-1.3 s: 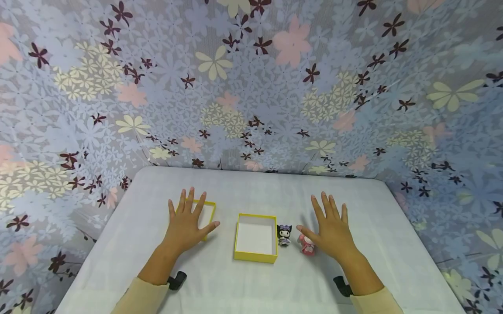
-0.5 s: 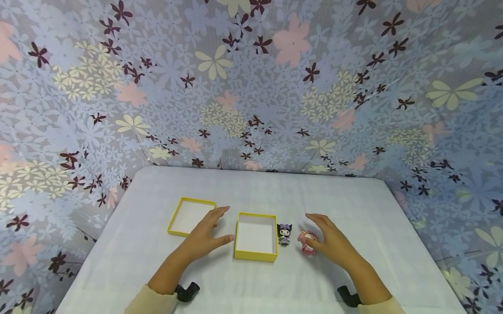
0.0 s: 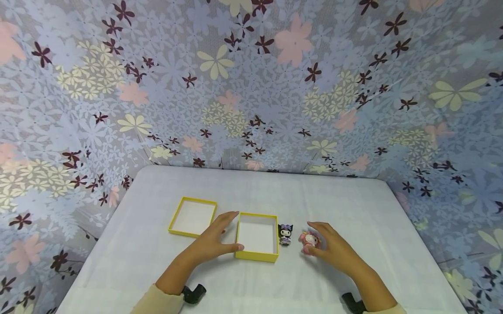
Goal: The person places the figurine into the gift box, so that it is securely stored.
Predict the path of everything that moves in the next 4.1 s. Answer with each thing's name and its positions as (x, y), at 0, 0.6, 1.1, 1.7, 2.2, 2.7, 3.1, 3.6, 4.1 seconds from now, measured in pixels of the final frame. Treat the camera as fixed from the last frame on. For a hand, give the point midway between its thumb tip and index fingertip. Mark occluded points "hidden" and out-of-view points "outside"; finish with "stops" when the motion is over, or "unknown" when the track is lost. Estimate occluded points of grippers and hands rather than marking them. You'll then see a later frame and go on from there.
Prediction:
pink and white figurine: (309, 242) (309, 242) (308, 241) (310, 237) (309, 232) (302, 230) (296, 229) (287, 230) (279, 227)
right hand: (311, 233) (311, 238) (312, 237) (313, 234) (312, 228) (306, 226) (300, 226) (292, 227) (283, 225)

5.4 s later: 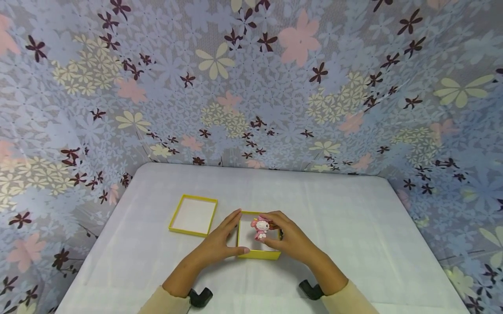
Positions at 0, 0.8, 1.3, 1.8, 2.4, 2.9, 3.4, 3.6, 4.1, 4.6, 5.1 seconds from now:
pink and white figurine: (261, 229) (251, 230) stops
right hand: (265, 226) (256, 227) (254, 229) (254, 229) (253, 227) (253, 227) (252, 225) (253, 224) (259, 217) (270, 212) (283, 211)

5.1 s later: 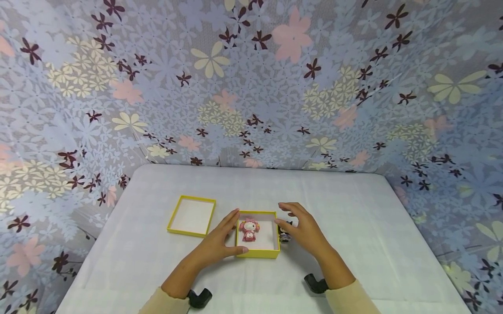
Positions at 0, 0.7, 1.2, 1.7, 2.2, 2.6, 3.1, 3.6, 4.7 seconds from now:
black and purple figurine: (284, 232) (284, 232) (285, 231) (286, 231) (286, 229) (286, 225) (286, 222) (281, 222) (268, 229)
right hand: (282, 212) (288, 221) (287, 226) (288, 228) (288, 226) (290, 223) (289, 220) (284, 219) (271, 226)

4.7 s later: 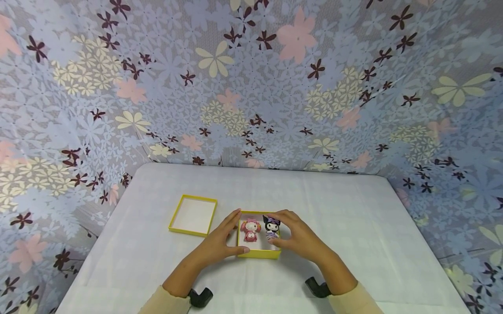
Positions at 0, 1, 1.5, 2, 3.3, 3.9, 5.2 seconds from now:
black and purple figurine: (272, 229) (267, 233) (266, 235) (266, 236) stops
right hand: (273, 227) (269, 232) (268, 235) (268, 237) (267, 238) (267, 238) (269, 233)

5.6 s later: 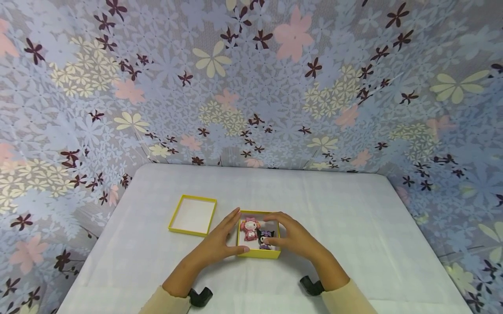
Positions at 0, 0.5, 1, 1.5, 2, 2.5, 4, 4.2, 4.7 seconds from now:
left hand: (252, 227) (240, 221) (221, 214) (201, 207) (191, 208) (183, 211) (178, 216) (179, 215) (176, 212)
right hand: (269, 229) (273, 228) (277, 229) stops

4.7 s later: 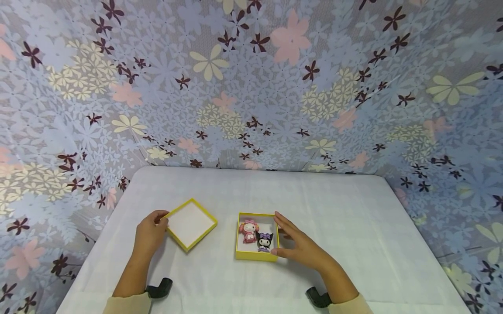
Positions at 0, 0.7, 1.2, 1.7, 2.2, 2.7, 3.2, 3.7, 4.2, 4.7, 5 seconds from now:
yellow box lid: (189, 224) (192, 218) (199, 214) (207, 212) (213, 210) (219, 208) (228, 208) (235, 210) (241, 211) (252, 218) (254, 222)
left hand: (175, 215) (177, 207) (184, 203) (193, 199) (200, 200) (208, 200) (224, 206) (234, 214) (245, 221) (262, 234) (267, 238)
right hand: (278, 231) (278, 231) (278, 231) (278, 231) (278, 231) (278, 231) (278, 231) (278, 231) (277, 218) (279, 212) (282, 210)

